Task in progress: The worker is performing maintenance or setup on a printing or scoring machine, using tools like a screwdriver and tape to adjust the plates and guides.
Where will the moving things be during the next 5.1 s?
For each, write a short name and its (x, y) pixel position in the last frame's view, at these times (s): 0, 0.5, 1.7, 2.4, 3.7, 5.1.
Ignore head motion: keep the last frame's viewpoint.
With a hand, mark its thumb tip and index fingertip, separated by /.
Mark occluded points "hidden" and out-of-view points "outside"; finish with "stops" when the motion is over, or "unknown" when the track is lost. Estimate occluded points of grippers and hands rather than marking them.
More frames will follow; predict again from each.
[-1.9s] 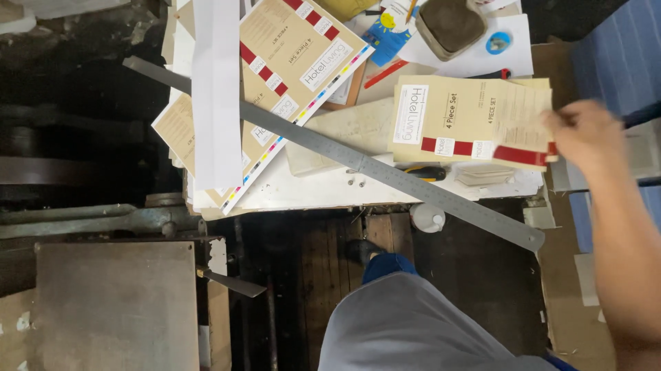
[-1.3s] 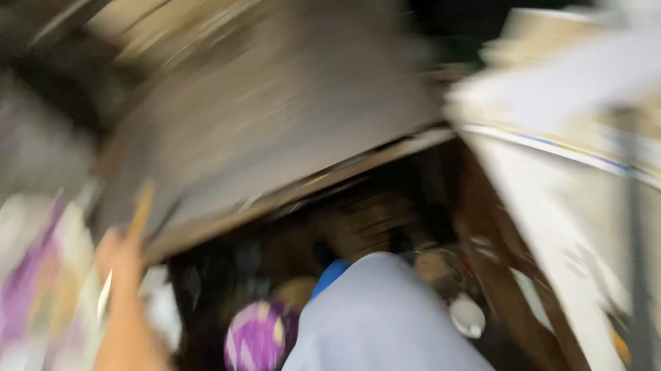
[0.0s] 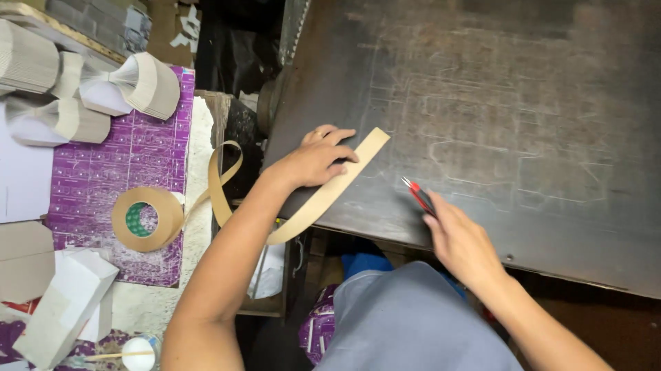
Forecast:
brown paper tape roll with loose tail: (147, 218) (142, 210) (141, 211) (142, 208) (114, 212) (126, 212)
red and black utility knife: (421, 198) (366, 173) (356, 167) (400, 177) (388, 162) (414, 124)
left hand: (340, 176)/(356, 159) (340, 174)/(355, 151) (341, 166)/(351, 152) (341, 168)/(354, 149) (327, 177)/(313, 169) (354, 154)/(362, 139)
right hand: (430, 221)/(435, 193) (369, 188)/(378, 177) (365, 182)/(370, 168) (403, 191)/(409, 177) (378, 183)/(377, 168) (402, 149)/(420, 121)

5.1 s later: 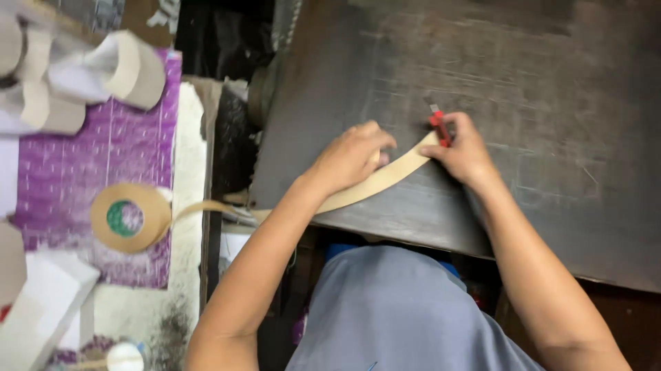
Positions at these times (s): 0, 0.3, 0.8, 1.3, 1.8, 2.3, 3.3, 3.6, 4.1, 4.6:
brown paper tape roll with loose tail: (130, 216) (146, 219) (150, 213) (149, 214) (153, 214) (134, 210) (132, 222) (136, 221) (129, 225) (120, 230)
red and black utility knife: (440, 125) (470, 129) (430, 182) (422, 177) (444, 201) (432, 138) (431, 129) stops
left hand: (384, 156)/(393, 141) (399, 180)/(414, 162) (401, 183)/(418, 159) (400, 182)/(418, 157) (401, 180)/(420, 158) (388, 172)/(394, 160) (348, 220)/(327, 194) (325, 216)/(325, 203) unknown
right hand: (423, 149)/(443, 121) (467, 143)/(480, 134) (432, 198)/(436, 181) (427, 193)/(430, 176) (449, 212)/(453, 199) (434, 154)/(429, 131) (426, 151)/(443, 143) (425, 149)/(438, 142) stops

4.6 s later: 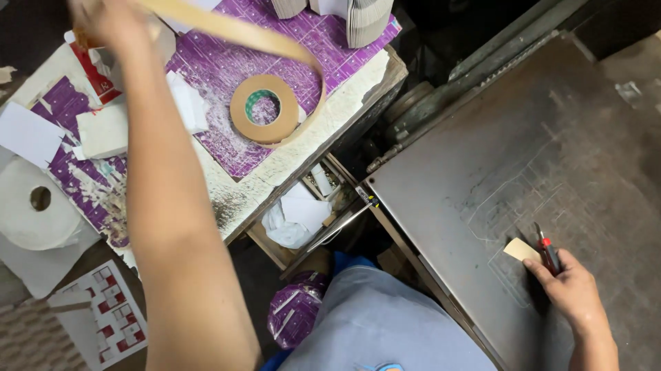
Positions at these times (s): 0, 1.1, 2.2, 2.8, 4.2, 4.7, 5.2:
brown paper tape roll with loose tail: (264, 108) (138, 69) stops
red and black utility knife: (548, 254) (559, 253) outside outside hidden hidden hidden
short piece of brown tape: (522, 251) (527, 246) outside outside outside outside outside
left hand: outside (273, 237)/(285, 221) outside outside outside outside outside
right hand: (528, 264)/(540, 267) (537, 263)/(551, 267) outside outside outside outside outside

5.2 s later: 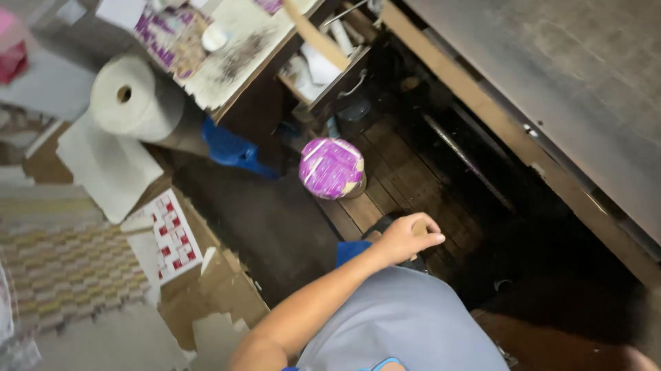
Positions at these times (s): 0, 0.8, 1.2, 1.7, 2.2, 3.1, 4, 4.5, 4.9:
short piece of brown tape: (420, 227) (222, 136) (193, 102) (199, 99) (197, 97) (189, 94) (182, 83) (168, 63) (186, 46)
square tin with brown sponge: (487, 315) (227, 100) (194, 68) (202, 67) (215, 71) (193, 66) (200, 49) stops
left hand: (443, 239)/(436, 235) (237, 123)/(243, 130) (208, 94)/(212, 99) (213, 89)/(220, 93) (211, 89)/(219, 94) (205, 89)/(211, 90) (189, 83)/(195, 83) (196, 70)/(200, 75) (196, 54)/(184, 56)
right hand: (557, 317)/(601, 296) (246, 126)/(242, 91) (212, 89)/(206, 67) (214, 79)/(220, 75) (234, 54)/(237, 54) (201, 76)/(196, 55) (209, 66)/(207, 56) (204, 72)/(187, 69) (213, 57)/(203, 56)

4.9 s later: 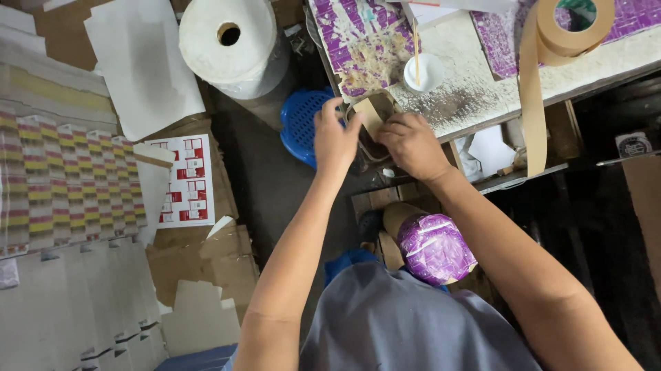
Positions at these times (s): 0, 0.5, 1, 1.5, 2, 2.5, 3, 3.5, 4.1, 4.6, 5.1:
short piece of brown tape: hidden hidden hidden hidden hidden hidden (318, 177) (367, 124) (348, 140) (393, 169) (463, 285)
short piece of brown tape: (368, 116) (369, 109) (370, 114) (381, 148) (385, 168) (461, 82) (448, 69) (474, 63) (447, 60) (496, 75) (535, 294)
left hand: (364, 116)/(346, 102) (372, 167)/(371, 129) (373, 169)/(369, 126) (374, 171)/(370, 123) (367, 167)/(360, 122) (360, 156)/(342, 127) (317, 143)/(311, 131) (348, 87)/(358, 80) (338, 98)/(343, 93) (407, 128)/(409, 123) (501, 271)/(500, 268)
right hand: (387, 145)/(377, 136) (390, 171)/(374, 139) (386, 166)/(370, 142) (388, 168)/(371, 143) (389, 170)/(368, 152) (455, 83)/(452, 82) (453, 82)/(461, 78) (433, 118)/(439, 97) (429, 99)/(440, 74) (493, 94)/(495, 91) (520, 300)/(524, 293)

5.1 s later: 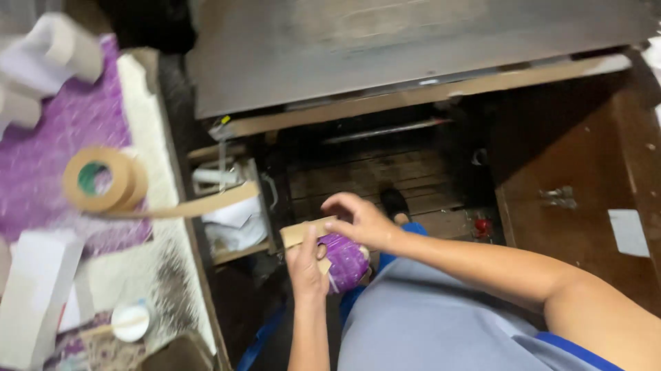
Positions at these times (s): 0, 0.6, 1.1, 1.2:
short piece of brown tape: (308, 231) (533, 130) (564, 96) (564, 95)
left hand: (308, 229)/(310, 223) (506, 141)/(500, 119) (526, 98)/(530, 77) (524, 100)/(532, 76)
right hand: (328, 223)/(326, 212) (520, 147)/(515, 149) (547, 111)/(543, 118) (546, 107)/(542, 114)

